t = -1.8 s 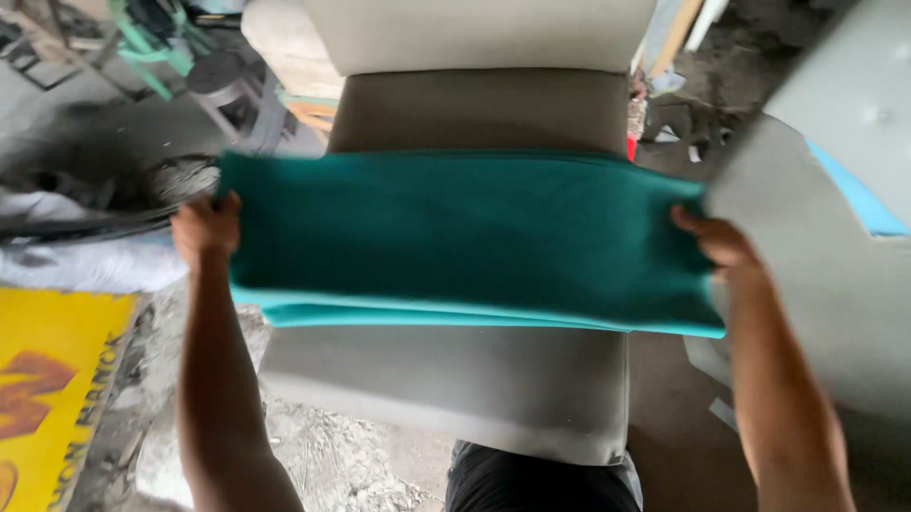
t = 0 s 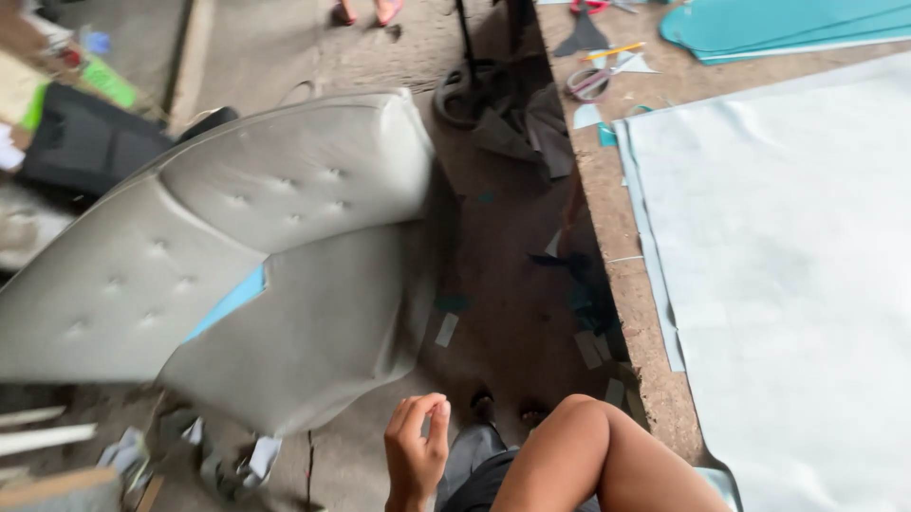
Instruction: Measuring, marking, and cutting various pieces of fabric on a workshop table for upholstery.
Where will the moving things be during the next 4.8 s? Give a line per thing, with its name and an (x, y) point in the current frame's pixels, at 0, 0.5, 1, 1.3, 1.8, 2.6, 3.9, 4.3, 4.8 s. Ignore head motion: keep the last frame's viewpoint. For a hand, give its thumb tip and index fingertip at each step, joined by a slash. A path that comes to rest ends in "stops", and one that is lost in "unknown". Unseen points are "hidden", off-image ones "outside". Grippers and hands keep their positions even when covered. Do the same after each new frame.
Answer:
large teal vinyl sheet with white backing: (797, 270) (797, 270) (797, 270) (797, 270) (797, 270) (877, 313) (887, 256) (872, 221) (871, 217)
left hand: (440, 405)/(445, 404) (443, 332)/(439, 338) (486, 262)/(483, 271) (510, 222)/(507, 222) (636, 146)/(638, 143) (663, 135)/(656, 121) (788, 129)/(787, 128) (817, 207)/(814, 211) (822, 175)/(824, 188)

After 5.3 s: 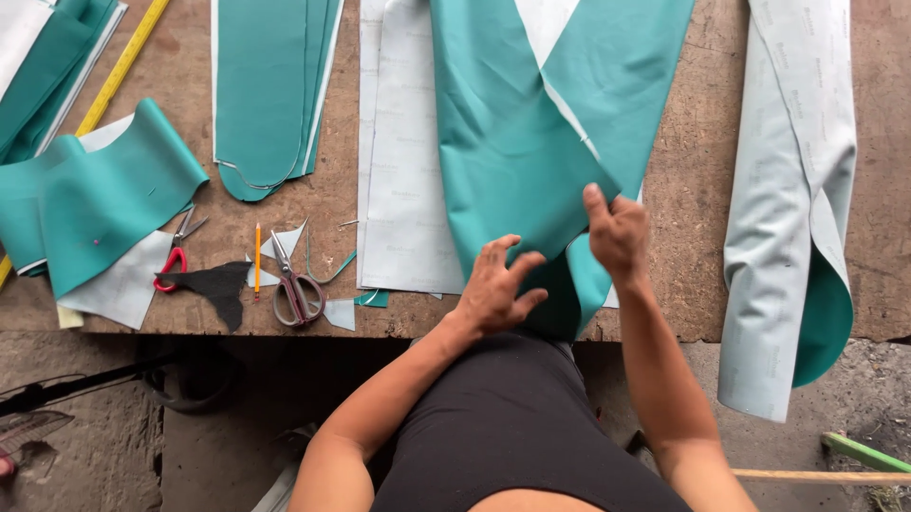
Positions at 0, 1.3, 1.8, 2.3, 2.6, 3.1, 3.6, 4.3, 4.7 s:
large teal vinyl sheet with white backing: (548, 128) outside hidden hidden hidden (534, 96) (536, 123) (558, 122) (555, 127)
left hand: (544, 291)/(541, 258) outside unknown

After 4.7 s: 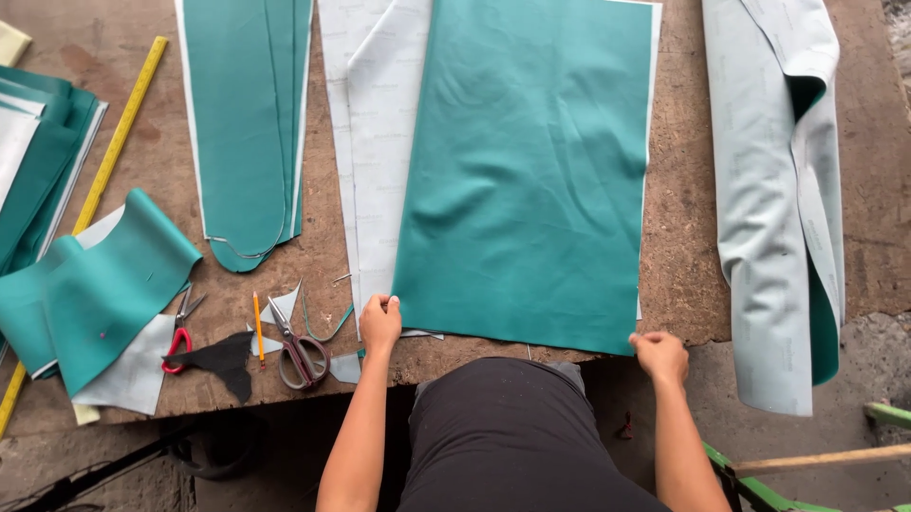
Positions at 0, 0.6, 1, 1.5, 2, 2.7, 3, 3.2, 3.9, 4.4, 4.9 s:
large teal vinyl sheet with white backing: (530, 171) (532, 178) (531, 175) (537, 173) (532, 173) (517, 176) (518, 171) (517, 163) (511, 164) (514, 149) (514, 150)
left hand: (395, 299)/(393, 303) (388, 265)/(393, 284) (393, 259)/(395, 271) (395, 230)/(399, 242) (418, 128)/(415, 138) (396, 67)/(401, 87) (400, 58)/(399, 73) (395, 41)/(397, 67) (400, 5)/(387, 1) (436, 29)/(430, 7) (413, 262)/(389, 250)
right hand: (633, 336)/(643, 338) (639, 128)/(661, 135) (643, 121)/(652, 128) (632, 112)/(650, 123) (648, 107)/(647, 115) (616, 74)/(624, 89) (626, 64)/(627, 82) (628, 57)/(627, 72) (625, 50)/(627, 65) (625, 42)/(625, 59) (633, 213)/(656, 201)

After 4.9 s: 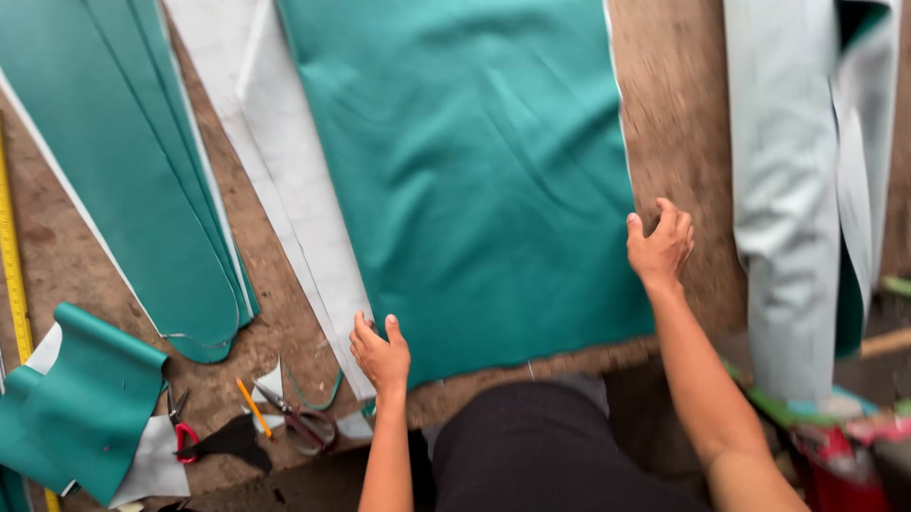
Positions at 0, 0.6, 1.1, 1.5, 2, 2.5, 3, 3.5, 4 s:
large teal vinyl sheet with white backing: (477, 156) (480, 191) (478, 186) (474, 189) (477, 192) (475, 174) (468, 162) (473, 161) (493, 141)
left hand: (391, 319)/(360, 310) (387, 348)/(381, 343) (383, 353)/(383, 346) (385, 360)/(383, 352) (380, 366)/(380, 357) (537, 281)/(530, 254) (574, 197)/(567, 165) (589, 145)/(582, 117) (587, 76)/(575, 39)
right hand: (632, 219)/(659, 201) (626, 324)/(641, 319) (635, 325)/(647, 322) (636, 320)/(645, 320) (635, 325)/(647, 319) (643, 332)/(648, 325) (644, 329)/(645, 327) (646, 338)/(645, 338) (659, 321)/(660, 326)

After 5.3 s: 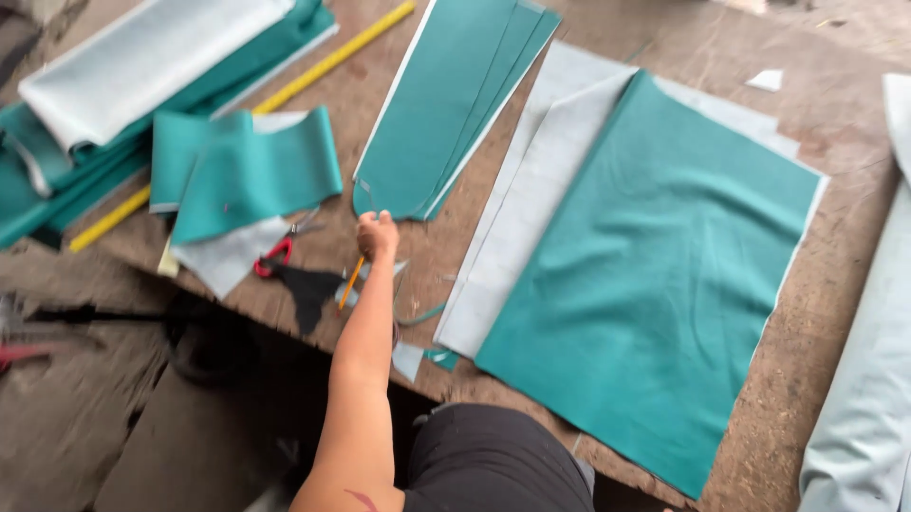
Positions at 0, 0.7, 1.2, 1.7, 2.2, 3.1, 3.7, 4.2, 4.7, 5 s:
long teal panel with rounded end: (438, 100) (432, 97) (433, 106) (427, 125) (426, 121) (451, 167) (418, 402) (560, 327) (648, 231) (610, 224)
left hand: (383, 212)/(373, 213) (379, 197)/(370, 200) (366, 187)/(371, 196) (352, 210)/(362, 201) (376, 211)/(376, 214) (407, 252)/(405, 251) (322, 510)/(311, 498) (473, 446)/(463, 441) (555, 364)/(554, 363) (539, 340)/(538, 343)

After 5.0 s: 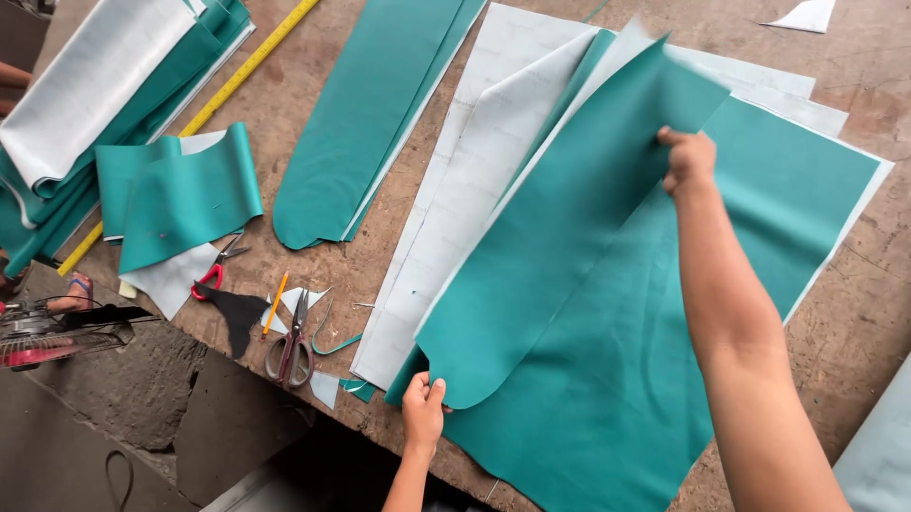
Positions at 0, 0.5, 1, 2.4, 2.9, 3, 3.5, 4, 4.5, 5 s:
large teal vinyl sheet with white backing: (641, 292) (641, 292) (641, 292) (628, 311) (623, 263) (622, 262) (551, 258) (545, 251) (544, 268) (528, 285)
long teal panel with rounded end: (562, 228) (569, 234) (557, 243) (554, 248) (554, 248) (554, 248) hidden hidden hidden hidden
left hand: (438, 379)/(443, 379) (447, 385)/(438, 404) (445, 394)/(442, 399) (530, 469)/(540, 463) (509, 444)/(501, 440) (493, 431)/(491, 430) (411, 386)/(405, 396) (403, 383)/(387, 369) (412, 402)/(406, 396) (406, 416)/(403, 411)
right hand: (663, 122)/(681, 121) (652, 133)/(681, 142) (687, 397)/(727, 407) (599, 389)/(629, 384) (729, 315)/(730, 312) (715, 288)/(721, 285) (524, 196)/(556, 168) (538, 222)/(572, 200) (518, 385)/(545, 380) (477, 409)/(496, 389)

